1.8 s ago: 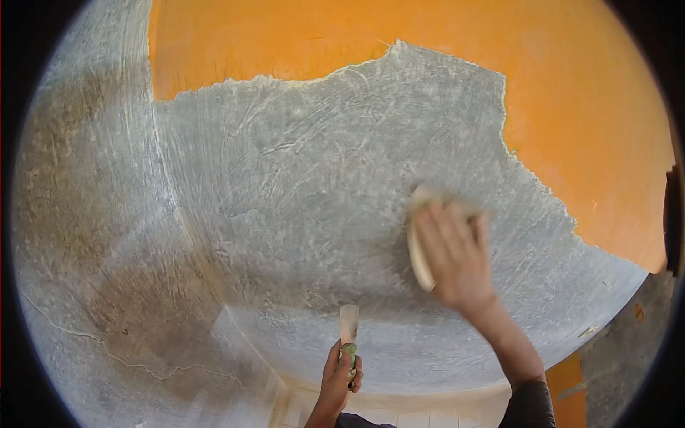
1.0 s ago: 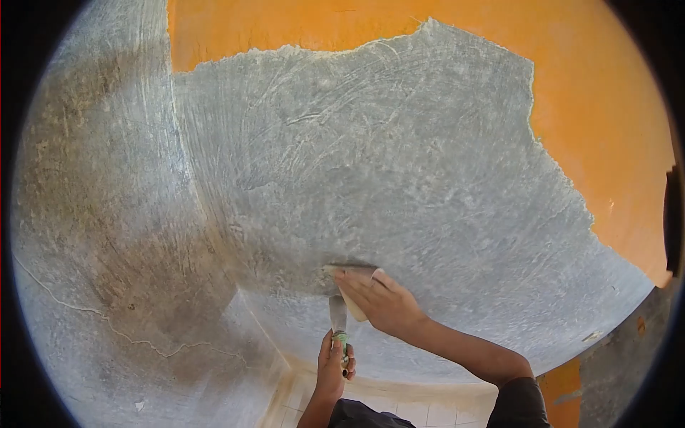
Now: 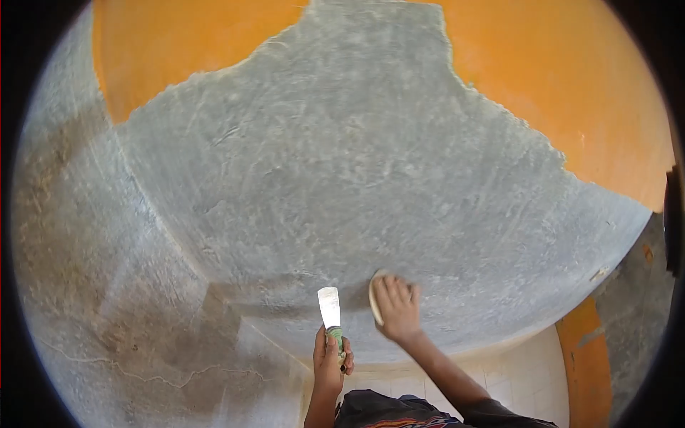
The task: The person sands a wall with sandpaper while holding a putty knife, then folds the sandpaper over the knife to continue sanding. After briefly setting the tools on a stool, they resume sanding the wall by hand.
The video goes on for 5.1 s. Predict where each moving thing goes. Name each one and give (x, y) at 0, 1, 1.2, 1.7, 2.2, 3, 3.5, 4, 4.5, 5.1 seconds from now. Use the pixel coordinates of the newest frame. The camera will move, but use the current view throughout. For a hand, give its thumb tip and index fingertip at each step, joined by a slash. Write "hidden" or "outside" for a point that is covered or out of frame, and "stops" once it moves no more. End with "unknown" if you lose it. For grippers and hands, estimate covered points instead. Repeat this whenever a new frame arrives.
putty knife with green handle: (334, 328) (382, 331) (394, 325) (433, 317) (465, 309) (493, 298) (493, 298) (495, 299) (484, 304) (474, 308)
folded beige sandpaper sheet: (387, 291) (459, 273) (517, 216) (536, 234) (562, 235) (556, 253) (553, 245) (556, 236) (573, 197) (546, 222)
left hand: (331, 336)/(333, 321) (381, 338)/(381, 323) (394, 334)/(392, 320) (437, 324)/(436, 317) (471, 315)/(467, 310) (498, 302)/(494, 298) (495, 303)/(493, 299) (497, 304)/(495, 299) (487, 310)/(486, 305) (478, 314)/(476, 308)
right hand: (381, 305)/(380, 278) (432, 281)/(461, 260) (481, 227)/(515, 203) (503, 246)/(532, 224) (539, 242)/(563, 226) (533, 260)/(557, 245) (529, 254)/(553, 236) (531, 246)/(555, 226) (554, 218)/(572, 187) (524, 241)/(545, 210)

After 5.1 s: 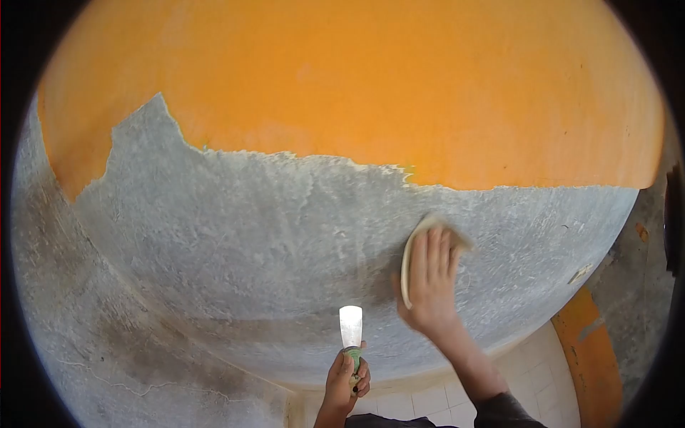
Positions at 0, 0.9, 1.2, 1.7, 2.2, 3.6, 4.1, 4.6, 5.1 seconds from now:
putty knife with green handle: (352, 348) (286, 347) (267, 347) (249, 343) (243, 344) (274, 341) (308, 344) (356, 342) (385, 340)
folded beige sandpaper sheet: (430, 251) (353, 252) (328, 232) (278, 206) (274, 260) (358, 297) (388, 305) (424, 305) (477, 271)
left hand: (349, 356)/(363, 346) (276, 351)/(301, 346) (258, 352)/(284, 349) (240, 347)/(266, 345) (233, 348)/(259, 346) (265, 348)/(287, 345) (301, 350)/(321, 348) (353, 347)/(366, 343) (382, 347)/(393, 341)
right hand: (400, 278)/(421, 238) (322, 276)/(343, 239) (299, 264)/(316, 222) (256, 241)/(262, 195) (253, 280)/(262, 249) (320, 304)/(352, 285) (353, 313)/(382, 293) (393, 309)/(423, 287) (438, 283)/(468, 258)

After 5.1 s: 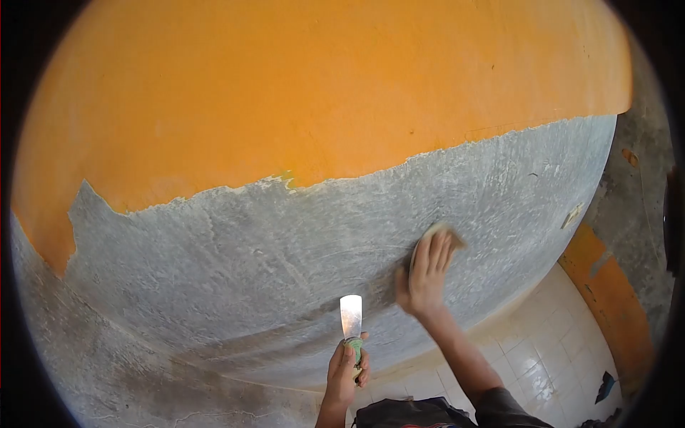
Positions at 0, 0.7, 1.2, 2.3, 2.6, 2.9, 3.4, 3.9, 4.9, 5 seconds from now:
putty knife with green handle: (352, 338) (348, 339) (310, 347) (227, 365) (229, 368) (228, 369) (226, 369) (227, 370) (265, 364) (271, 363)
folded beige sandpaper sheet: (435, 248) (452, 242) (408, 266) (275, 297) (252, 325) (198, 294) (179, 315) (239, 341) (330, 334) (349, 317)
left hand: (347, 346)/(364, 337) (344, 346)/(360, 337) (305, 356)/(325, 344) (220, 373)/(240, 363) (221, 375)/(241, 367) (220, 374)/(241, 367) (218, 373)/(240, 367) (218, 375)/(239, 366) (256, 369)/(277, 363) (261, 368)/(282, 363)
right hand: (396, 270)/(421, 237) (412, 262)/(443, 233) (375, 286)/(398, 258) (261, 313)/(262, 287) (252, 333)/(241, 309) (205, 314)/(183, 289) (191, 320)/(167, 299) (242, 352)/(220, 333) (309, 339)/(328, 324) (325, 320)/(349, 306)

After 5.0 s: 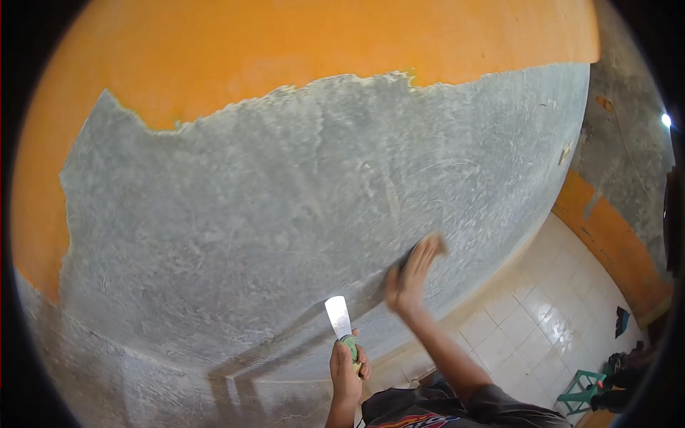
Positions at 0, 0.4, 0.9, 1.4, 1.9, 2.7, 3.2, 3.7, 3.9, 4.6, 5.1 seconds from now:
putty knife with green handle: (346, 336) (375, 321) (418, 291) (442, 271) (449, 265) (416, 289) (370, 323) (323, 345) (312, 349) (290, 357) (276, 362)
folded beige sandpaper sheet: (424, 255) (447, 247) (483, 206) (505, 184) (516, 143) (451, 209) (417, 206) (340, 242) (303, 223) (250, 231) (165, 215)
left hand: (339, 344)/(355, 333) (369, 329)/(383, 320) (414, 298)/(426, 292) (442, 277)/(448, 272) (450, 272)/(453, 266) (420, 298)/(422, 284) (373, 330)/(375, 320) (324, 353)/(329, 339) (315, 358)/(320, 343) (287, 367)/(298, 353) (269, 373)/(282, 358)
right hand: (396, 267)/(423, 242) (425, 259)/(449, 235) (462, 220)/(483, 194) (484, 198)/(504, 173) (494, 162)/(509, 131) (432, 236)/(442, 200) (398, 236)/(402, 193) (331, 271)/(318, 234) (302, 255)/(276, 218) (258, 278)/(220, 247) (198, 261)/(138, 229)

